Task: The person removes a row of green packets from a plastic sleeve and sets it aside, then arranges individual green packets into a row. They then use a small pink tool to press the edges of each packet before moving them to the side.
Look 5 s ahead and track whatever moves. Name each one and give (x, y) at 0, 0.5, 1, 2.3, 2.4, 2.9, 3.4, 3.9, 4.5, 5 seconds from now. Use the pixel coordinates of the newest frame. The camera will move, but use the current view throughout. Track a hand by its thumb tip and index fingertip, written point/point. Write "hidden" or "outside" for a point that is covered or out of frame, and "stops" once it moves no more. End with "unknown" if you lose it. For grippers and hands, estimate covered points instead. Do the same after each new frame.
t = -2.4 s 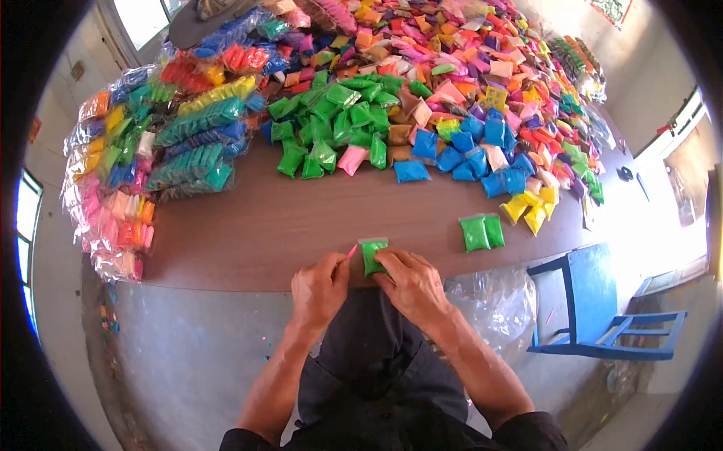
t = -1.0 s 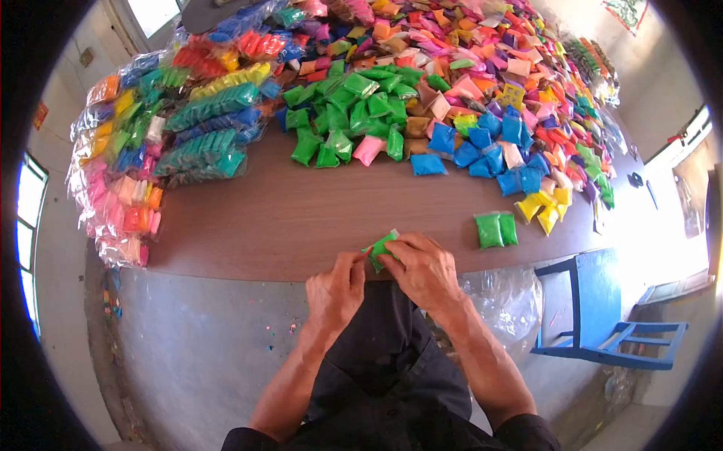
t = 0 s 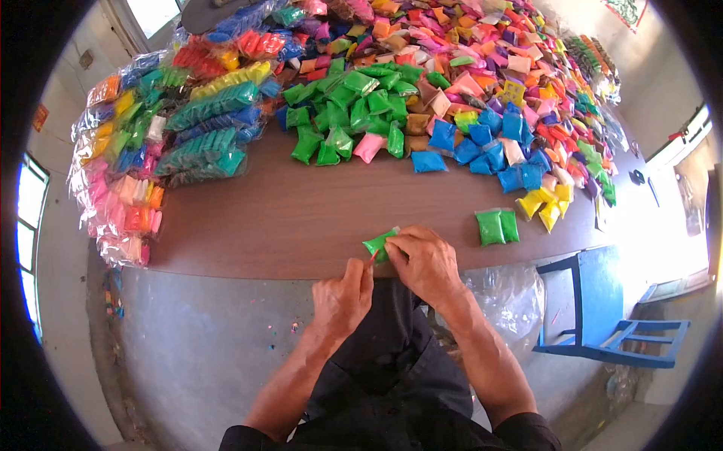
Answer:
small pink tool: (373, 258) (337, 250) (322, 241) (183, 336) (199, 336) (238, 250) (293, 226) (296, 217) stops
green packet: (382, 246) (383, 246) (385, 245) (385, 241) (385, 240) (435, 230) (476, 227) stops
green packet: (395, 141) (395, 141) (395, 141) (395, 141) (395, 141) (395, 141) (395, 141) (395, 141) (370, 241) (366, 240)
left hand: (367, 270)/(361, 271) (330, 257)/(325, 258) (316, 247)/(312, 250) (180, 336)/(178, 341) (196, 334)/(194, 339) (233, 262)/(232, 260) (290, 234)/(288, 234) (294, 229)/(291, 226) stops
right hand: (391, 246)/(393, 244) (379, 263)/(391, 242) (384, 263)/(394, 241) (389, 260)/(390, 239) (394, 258)/(389, 239) (445, 250)/(439, 230) (486, 249)/(475, 224) (391, 172)/(402, 149) (383, 236)/(383, 229) (371, 266)/(367, 240)

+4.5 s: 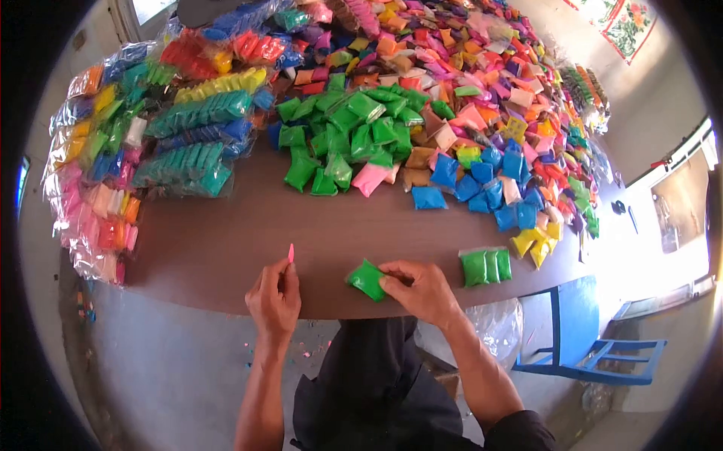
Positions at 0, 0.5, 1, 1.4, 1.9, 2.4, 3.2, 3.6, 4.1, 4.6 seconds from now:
small pink tool: (290, 254) (290, 254) (297, 258) (358, 298) (365, 290) (370, 263) (362, 288) (340, 274) (325, 273) (325, 274)
left hand: (289, 265)/(286, 264) (289, 265)/(285, 264) (295, 270)/(291, 263) (352, 307)/(354, 299) (358, 294)/(357, 294) (365, 268)/(361, 265) (350, 293)/(347, 291) (337, 283)/(332, 282) (320, 281)/(315, 279) (322, 282)/(316, 277)
right hand: (384, 278)/(382, 268) (372, 309)/(370, 283) (377, 304)/(372, 284) (382, 303)/(376, 287) (387, 304)/(382, 294) (389, 306)/(383, 294) (384, 301)/(382, 295) (378, 306)/(380, 291) (525, 426)/(499, 413) outside

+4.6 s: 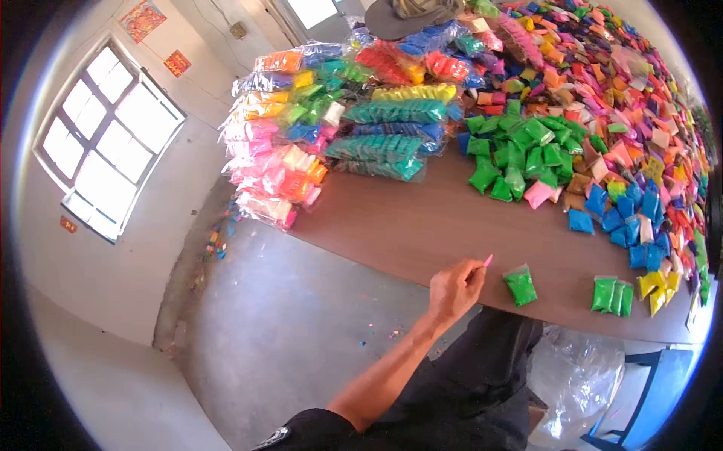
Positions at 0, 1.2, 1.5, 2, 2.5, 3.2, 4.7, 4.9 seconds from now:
small pink tool: (487, 262) (502, 280) (505, 285) (510, 290) hidden hidden (507, 325) (494, 312)
left hand: (482, 267)/(479, 262) (493, 283)/(492, 281) (498, 291)/(502, 283) (504, 295)/(509, 290) (509, 315)/(521, 309) (511, 304)/(524, 296) (489, 331)/(499, 326) (480, 320)/(488, 314)
right hand: (501, 434)/(497, 413) (549, 299)/(546, 289) (524, 292)/(521, 279) (534, 295)/(520, 279) (538, 299)/(521, 280) (540, 294)/(522, 279) (526, 299)/(524, 281) (513, 303)/(521, 283)

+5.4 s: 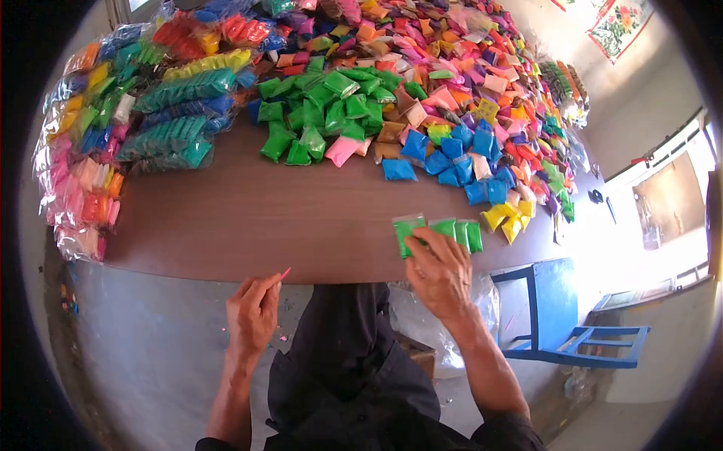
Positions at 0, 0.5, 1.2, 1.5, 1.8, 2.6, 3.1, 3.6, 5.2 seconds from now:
small pink tool: (285, 274) (280, 262) (272, 223) (270, 219) (268, 219) (268, 221) (269, 222) (269, 223) hidden
green packet: (409, 236) (429, 234) stops
green packet: (313, 143) (313, 143) (313, 143) (313, 143) (313, 143) (340, 237) (328, 235) (329, 236) (339, 236)
left hand: (277, 281)/(277, 275) (272, 271)/(273, 265) (266, 232)/(265, 226) stops
right hand: (413, 261)/(409, 242) (429, 262)/(430, 235) (434, 259)/(430, 239) (398, 236)/(392, 215) (312, 165)/(320, 142) (332, 260)/(335, 230) (318, 274)/(330, 230) (317, 276)/(333, 231) unknown

